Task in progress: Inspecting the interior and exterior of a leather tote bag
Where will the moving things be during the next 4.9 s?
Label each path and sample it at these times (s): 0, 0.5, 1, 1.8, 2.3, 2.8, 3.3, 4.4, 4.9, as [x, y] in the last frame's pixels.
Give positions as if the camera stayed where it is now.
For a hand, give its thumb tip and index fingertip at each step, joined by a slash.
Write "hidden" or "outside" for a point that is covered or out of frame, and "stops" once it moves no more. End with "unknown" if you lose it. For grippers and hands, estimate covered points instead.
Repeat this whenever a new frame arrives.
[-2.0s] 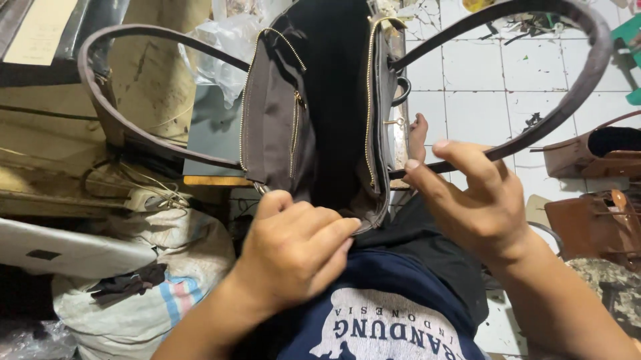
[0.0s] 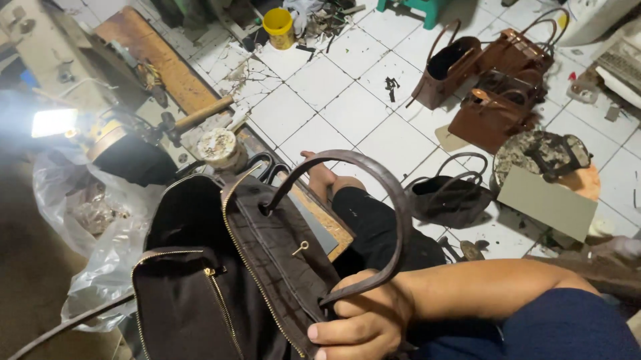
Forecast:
dark brown leather tote bag: [235, 275] [262, 284] [258, 302] [246, 291] [253, 285] [264, 276] [263, 272] [255, 268] [260, 263]
right hand: [333, 347]/[322, 352] outside/[337, 347] [376, 331]/[353, 334] [376, 333]/[365, 319] [382, 311]/[366, 313] [387, 313]/[378, 305] [386, 300]/[377, 292] [359, 289]/[345, 277] [354, 313]/[352, 311]

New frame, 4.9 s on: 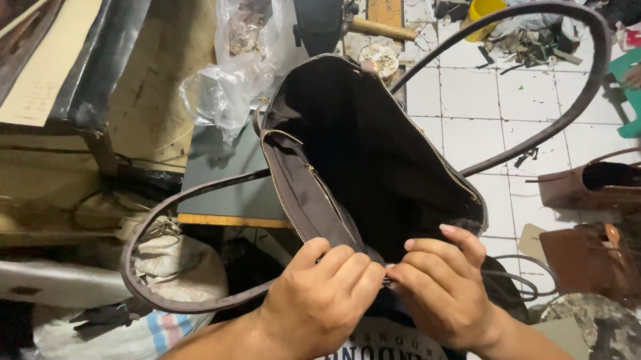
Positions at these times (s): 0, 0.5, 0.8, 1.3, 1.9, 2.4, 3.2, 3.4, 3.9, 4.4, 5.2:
dark brown leather tote bag: [366, 170] [366, 160] [364, 155] [371, 161] [366, 163] [369, 169] [362, 172] [359, 175] [358, 177] [357, 186] [353, 185]
left hand: [365, 276]/[362, 283] [377, 279]/[365, 291] [384, 271]/[380, 260] [391, 266]/[379, 270] [375, 275]/[375, 281] [285, 245]/[284, 249] [375, 262]/[351, 267] [379, 264]/[348, 269] [363, 264]/[355, 258] [402, 291]/[364, 280] [365, 259]/[347, 250]
right hand: [398, 277]/[393, 274] [391, 287]/[398, 286] [398, 278]/[395, 258] [400, 274]/[401, 273] [399, 281]/[405, 283] [400, 290]/[405, 291] [395, 276]/[400, 275] [393, 276]/[400, 279] [457, 261]/[477, 230] [439, 303]/[430, 274] [408, 293]/[407, 262]

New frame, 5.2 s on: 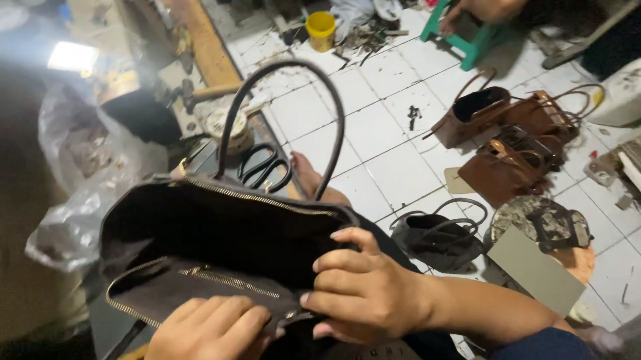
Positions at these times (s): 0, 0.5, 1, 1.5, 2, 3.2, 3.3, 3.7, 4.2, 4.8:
dark brown leather tote bag: [225, 260] [230, 259] [232, 259] [232, 255] [236, 259] [230, 243] [228, 244] [226, 241] [242, 243] [239, 261]
left hand: [273, 319]/[257, 318] [291, 329]/[263, 339] [285, 310]/[267, 324] [286, 303]/[280, 299] [261, 299]/[272, 296] [248, 295]/[259, 289] [246, 299]/[259, 288] [254, 303]/[262, 290] outside [161, 336]/[159, 334]
right hand: [313, 332]/[305, 301] [317, 316]/[326, 299] [320, 330]/[330, 314] [317, 319]/[327, 310] [335, 292]/[331, 293] [295, 279]/[294, 273] [293, 285]/[294, 275] [287, 291]/[286, 284] [293, 287]/[291, 283] [284, 295]/[291, 285]

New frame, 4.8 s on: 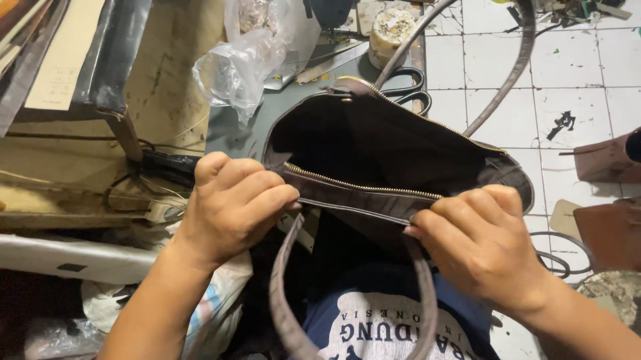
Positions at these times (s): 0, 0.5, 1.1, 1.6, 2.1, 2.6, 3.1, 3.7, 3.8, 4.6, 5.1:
dark brown leather tote bag: [386, 170] [392, 177] [386, 180] [387, 185] [383, 187] [386, 190] [379, 201] [378, 197] [376, 193] [376, 194] [367, 172]
left hand: [296, 197]/[290, 194] [344, 244]/[307, 224] [347, 227]/[334, 237] [348, 255]/[304, 243] [332, 244]/[291, 230] [325, 236]/[272, 222] [309, 238]/[268, 224] [291, 214]/[275, 208] [290, 216]/[275, 207] [275, 201]/[262, 202] [247, 212]/[222, 228]
right hand: [409, 224]/[419, 219] [375, 238]/[409, 241] [370, 239]/[384, 257] [354, 255]/[397, 258] [361, 258]/[421, 259] [391, 257]/[451, 256] [408, 250]/[454, 241] [432, 240]/[469, 228] [437, 238]/[470, 227] [482, 264]/[490, 247] [499, 185]/[495, 189]

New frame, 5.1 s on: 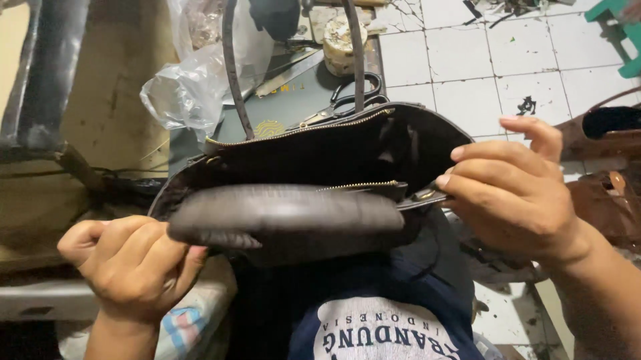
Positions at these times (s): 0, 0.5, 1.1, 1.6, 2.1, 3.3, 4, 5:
dark brown leather tote bag: [316, 185] [308, 194] [305, 186] [313, 186] [308, 204] [285, 171] stops
left hand: [198, 238]/[176, 257] [225, 226]/[211, 243] [220, 212]/[206, 224] [164, 219]/[169, 168] [211, 198]/[217, 184] [306, 287]/[299, 280] [308, 282]/[306, 274] [300, 273]/[296, 268]
right hand: [443, 185]/[440, 189] [407, 179]/[399, 192] [400, 173]/[394, 164] [408, 189]/[402, 169] [405, 199]/[400, 187] [376, 290]/[375, 276] [337, 279]/[332, 263] [342, 268]/[333, 254]

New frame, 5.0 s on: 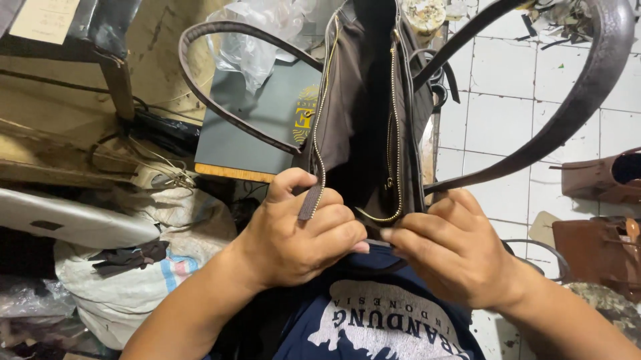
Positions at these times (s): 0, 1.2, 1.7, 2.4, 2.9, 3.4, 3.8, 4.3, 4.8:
dark brown leather tote bag: [366, 130] [390, 129] [394, 124] [396, 122] [394, 125] [393, 124] [393, 124] [388, 127] [387, 133]
left hand: [366, 240]/[355, 234] [407, 228]/[393, 223] [417, 229]/[387, 216] [409, 222]/[382, 206] [398, 216]/[386, 210] [398, 228]/[382, 217] [392, 215]/[380, 210] [388, 224]/[386, 221] [392, 234]/[379, 222]
right hand: [396, 246]/[390, 230] [449, 237]/[443, 220] [455, 228]/[448, 213] [439, 231]/[442, 214] [413, 237]/[417, 225] [415, 235]/[416, 224] [395, 229]/[402, 212] [393, 233]/[403, 227] [399, 239]/[411, 229]

